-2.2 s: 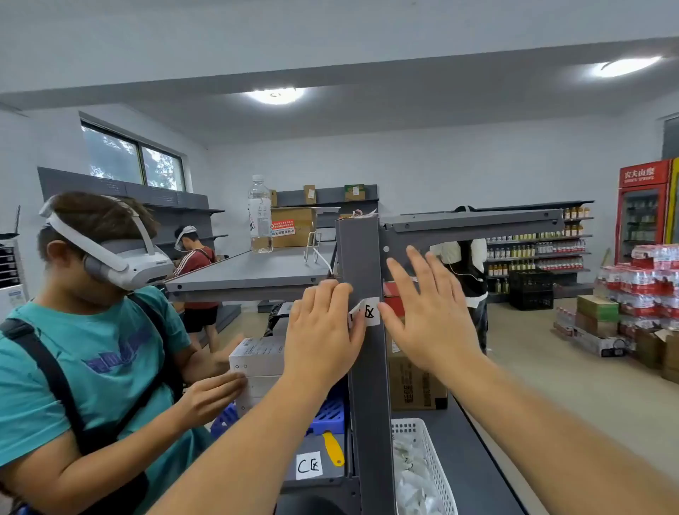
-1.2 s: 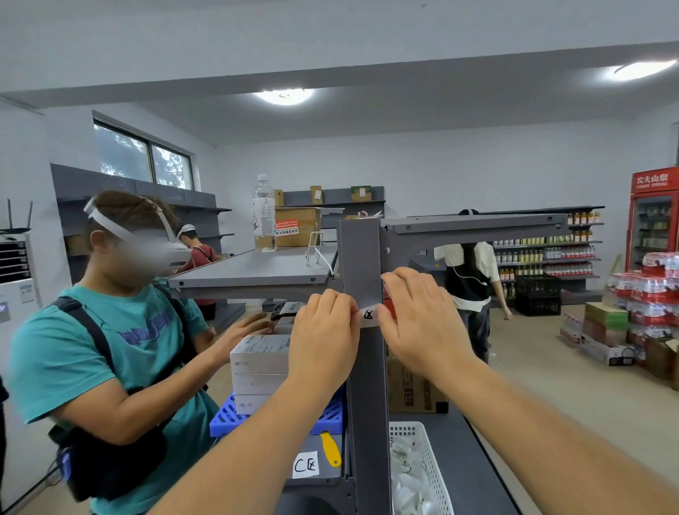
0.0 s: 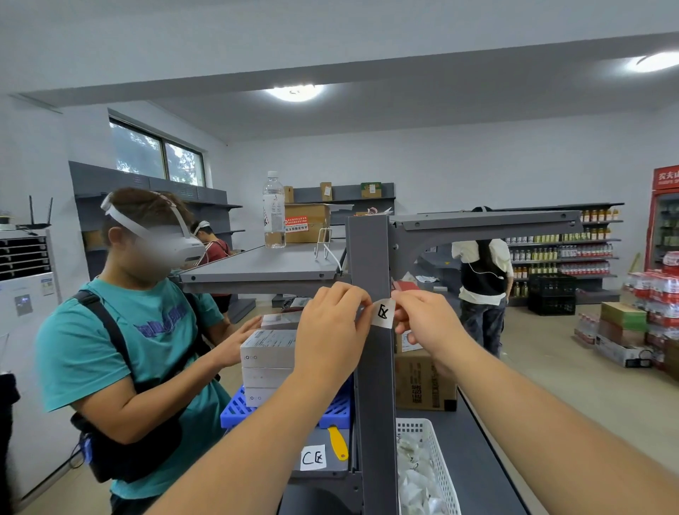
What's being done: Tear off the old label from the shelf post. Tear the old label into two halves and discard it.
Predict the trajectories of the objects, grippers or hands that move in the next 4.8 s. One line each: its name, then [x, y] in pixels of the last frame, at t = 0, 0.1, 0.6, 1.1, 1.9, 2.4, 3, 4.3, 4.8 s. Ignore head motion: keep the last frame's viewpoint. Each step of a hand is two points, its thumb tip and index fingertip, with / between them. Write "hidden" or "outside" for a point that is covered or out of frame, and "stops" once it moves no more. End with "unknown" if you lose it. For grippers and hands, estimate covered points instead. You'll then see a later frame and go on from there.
left hand: [370, 306]/[365, 306] [368, 311]/[366, 308] [381, 315]/[378, 306] [383, 314]/[384, 301] [380, 313]/[385, 313] [389, 316]/[392, 312] [328, 341]/[334, 337] [319, 445]/[317, 437] [308, 464]/[312, 457]
right hand: [396, 293]/[385, 307] [391, 296]/[381, 306] [382, 300]/[377, 304] [385, 303]/[379, 305] [384, 308]/[379, 310] [393, 314]/[384, 313] [422, 359]/[417, 356] [418, 381]/[408, 373] [421, 386]/[412, 381]

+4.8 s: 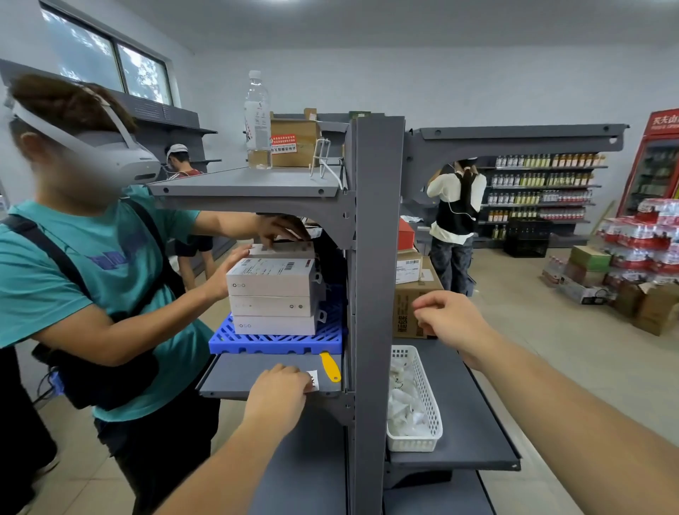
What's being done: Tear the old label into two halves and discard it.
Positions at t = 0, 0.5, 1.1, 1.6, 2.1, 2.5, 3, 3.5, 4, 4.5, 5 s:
new white label marked C区: [311, 380] [314, 365] [335, 311] [337, 310] [341, 311] [350, 311] [358, 325] [374, 327] [403, 327] [456, 321] [526, 334]
translucent label backing paper: hidden hidden hidden hidden hidden hidden hidden [353, 327] [354, 328] [408, 363] [446, 395]
left hand: [302, 385]/[306, 379] [304, 358]/[308, 356] [322, 322]/[315, 319] [323, 322]/[317, 318] [330, 324]/[327, 316] [347, 326]/[349, 324] [350, 334]/[355, 340] [337, 329]/[345, 337] [331, 335]/[338, 344] [397, 361]/[403, 375] [432, 408]/[444, 411]
right hand: [421, 314]/[412, 308] [423, 311]/[413, 309] [358, 322]/[352, 328] [356, 316]/[349, 324] [356, 316]/[353, 325] [352, 318]/[348, 329] [359, 328]/[355, 339] [388, 325]/[387, 335] [421, 324]/[420, 335] [468, 326]/[466, 338] [539, 343]/[543, 354]

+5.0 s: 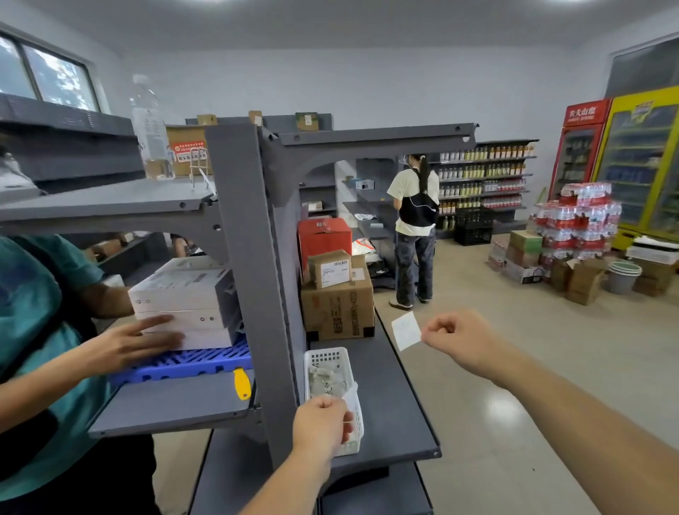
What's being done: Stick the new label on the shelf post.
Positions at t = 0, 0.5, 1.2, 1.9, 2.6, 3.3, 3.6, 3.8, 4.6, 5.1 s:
new white label marked C区: [406, 331] [434, 338] [367, 321] [311, 301] [244, 276] [243, 248] [243, 247] [245, 246] [247, 238] [255, 246]
left hand: [337, 413]/[347, 415] [332, 414]/[338, 389] [375, 352]/[373, 346] [296, 300]/[300, 290] [224, 259]/[227, 259] [233, 245]/[221, 243] [235, 245]/[220, 245] [235, 248]/[223, 248] [259, 288]/[258, 240] [251, 299]/[247, 243]
right hand: [425, 337]/[426, 348] [450, 342]/[451, 353] [383, 330]/[385, 342] [304, 291]/[294, 306] [258, 263]/[259, 275] [260, 237]/[260, 251] [261, 236]/[261, 251] [261, 236]/[261, 250] [285, 234]/[285, 254] [274, 245]/[264, 237]

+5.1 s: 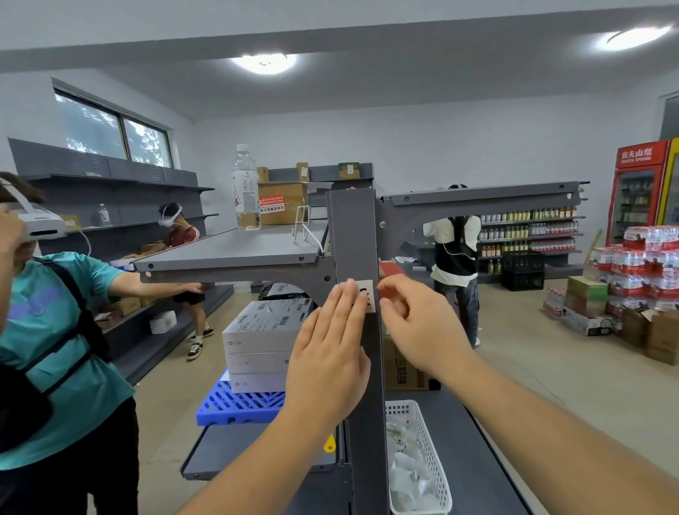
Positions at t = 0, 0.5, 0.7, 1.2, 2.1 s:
left hand: [357, 348]/[357, 294] [353, 348]/[346, 298] [358, 308]/[343, 309] [342, 310]/[341, 304] [336, 281]/[340, 307]
right hand: [385, 297]/[374, 289] [390, 317]/[382, 279] [370, 301]/[379, 291] [374, 307]/[376, 296] [381, 281]/[377, 297]

